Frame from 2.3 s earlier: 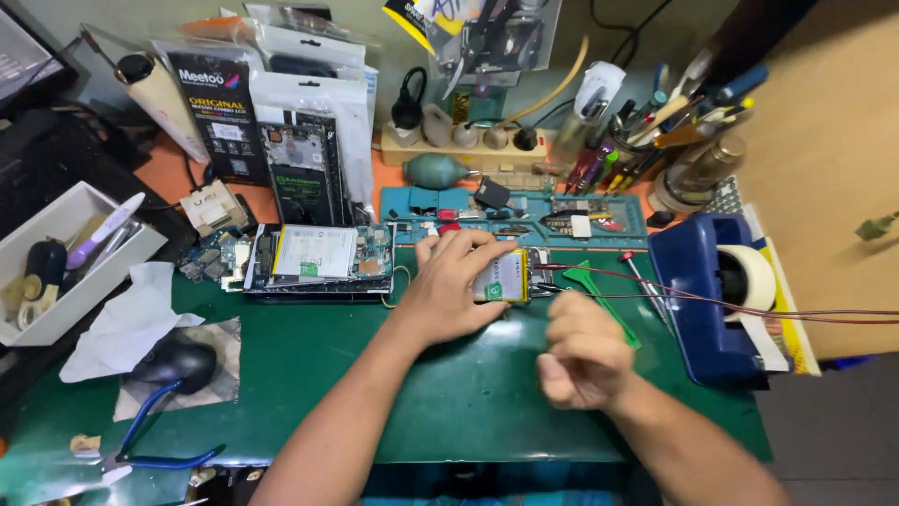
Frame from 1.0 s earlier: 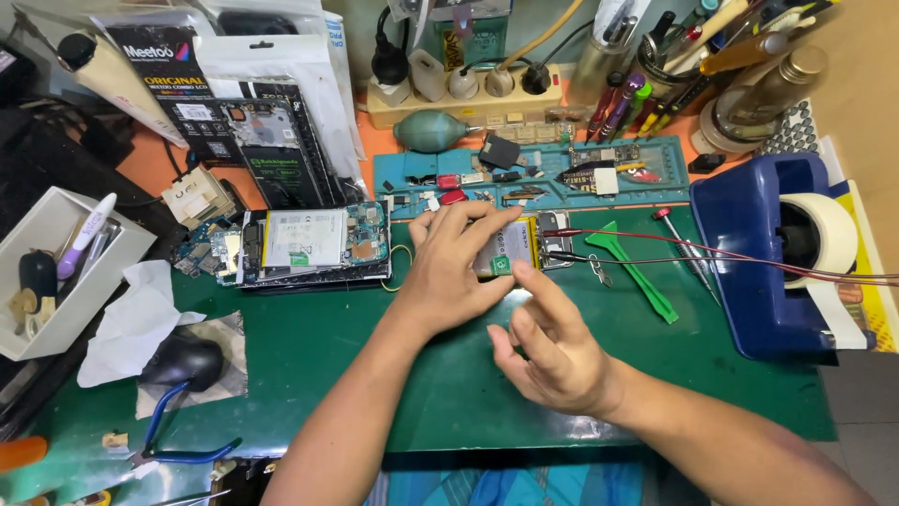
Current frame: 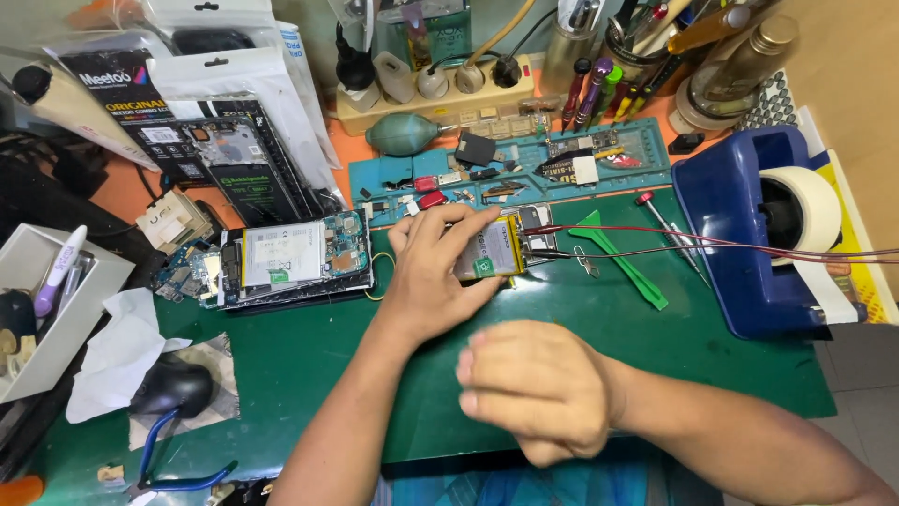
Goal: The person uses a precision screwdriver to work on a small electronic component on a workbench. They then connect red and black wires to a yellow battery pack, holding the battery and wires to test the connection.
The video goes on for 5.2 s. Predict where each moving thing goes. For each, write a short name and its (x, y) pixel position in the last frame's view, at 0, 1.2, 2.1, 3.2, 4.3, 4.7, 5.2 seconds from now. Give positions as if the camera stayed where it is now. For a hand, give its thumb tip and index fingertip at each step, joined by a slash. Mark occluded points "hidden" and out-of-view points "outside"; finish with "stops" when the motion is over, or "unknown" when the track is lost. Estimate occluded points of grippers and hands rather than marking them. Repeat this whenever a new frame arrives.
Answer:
left hand: (502, 279)/(495, 215) (499, 278)/(494, 215) (497, 280)/(494, 214) (498, 281)/(496, 215) (482, 270)/(495, 218) (505, 280)/(497, 217) (503, 280)/(499, 216)
right hand: (523, 430)/(482, 396) (498, 432)/(451, 340) (488, 456)/(436, 360) (513, 433)/(473, 340) (502, 419)/(457, 337) (508, 421)/(480, 340) (497, 356)/(498, 351)

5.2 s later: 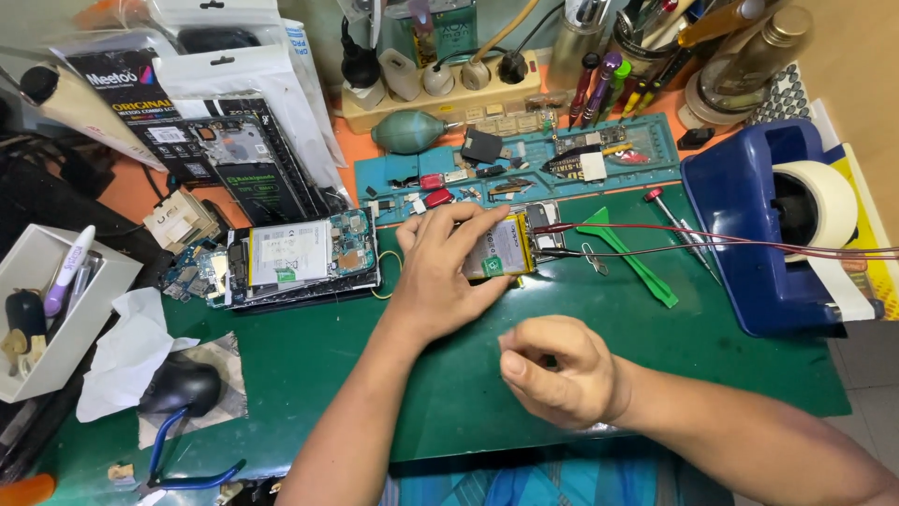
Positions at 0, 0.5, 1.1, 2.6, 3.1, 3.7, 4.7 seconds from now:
right hand: (505, 355)/(506, 350) (498, 347)/(494, 336) (489, 332)/(490, 264) (489, 335)/(481, 269) (488, 337)/(480, 269) (483, 337)/(464, 294) (480, 336)/(464, 295)

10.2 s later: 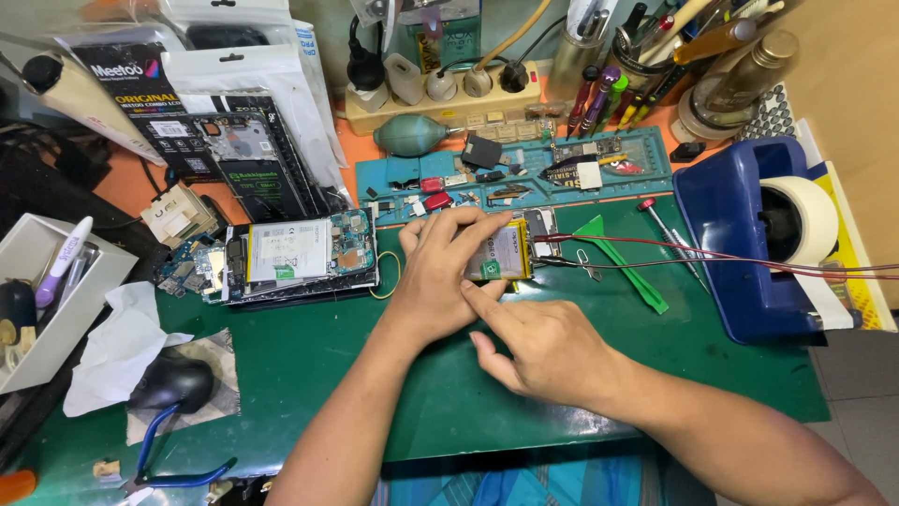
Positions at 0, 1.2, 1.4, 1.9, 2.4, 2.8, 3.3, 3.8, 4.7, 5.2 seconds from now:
red and black wires with clips: (678, 254) (678, 254) (678, 254) (678, 254) (678, 254) (678, 254) (678, 254) (708, 254) (703, 247) (702, 243)
right hand: (480, 336)/(465, 295) (479, 336)/(463, 276) (476, 331)/(462, 270) (473, 331)/(459, 267) (476, 328)/(459, 269) (463, 347)/(446, 309) (495, 298)/(489, 273) (559, 234)/(561, 234) (554, 259)/(567, 256) (556, 257)/(565, 255)

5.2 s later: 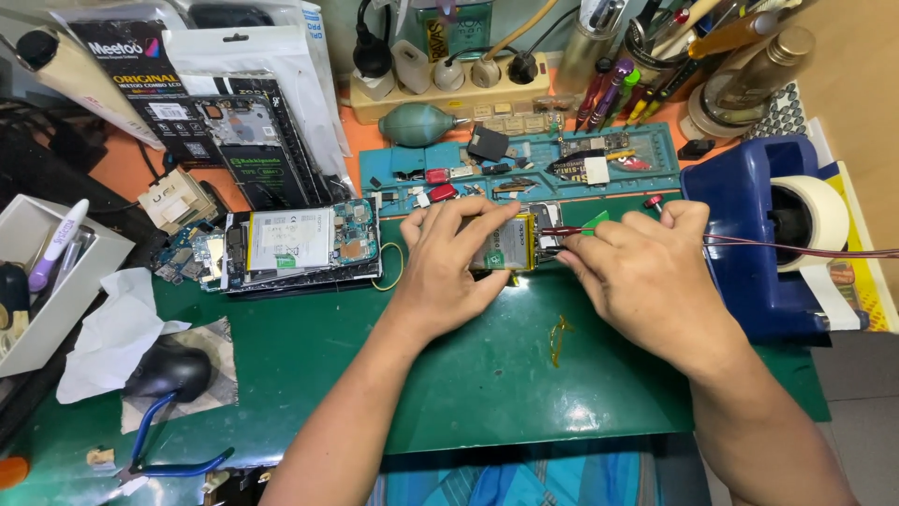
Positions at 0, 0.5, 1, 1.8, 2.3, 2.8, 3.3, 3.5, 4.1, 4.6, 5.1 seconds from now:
red and black wires with clips: (712, 240) (712, 239) (710, 241) (653, 243) stops
scrap of yellow tape: (558, 339) (558, 339) (558, 339) (558, 339) (560, 337) (579, 329) (599, 321) stops
right hand: (563, 251)/(571, 249) (564, 247)/(573, 251) (562, 249)/(571, 250) (572, 361)/(570, 319) (583, 331)/(577, 333) (582, 326)/(582, 321) (477, 376)/(493, 362) (469, 362)/(472, 343) (460, 359)/(462, 342) (460, 353)/(465, 339) (468, 352)/(470, 337)

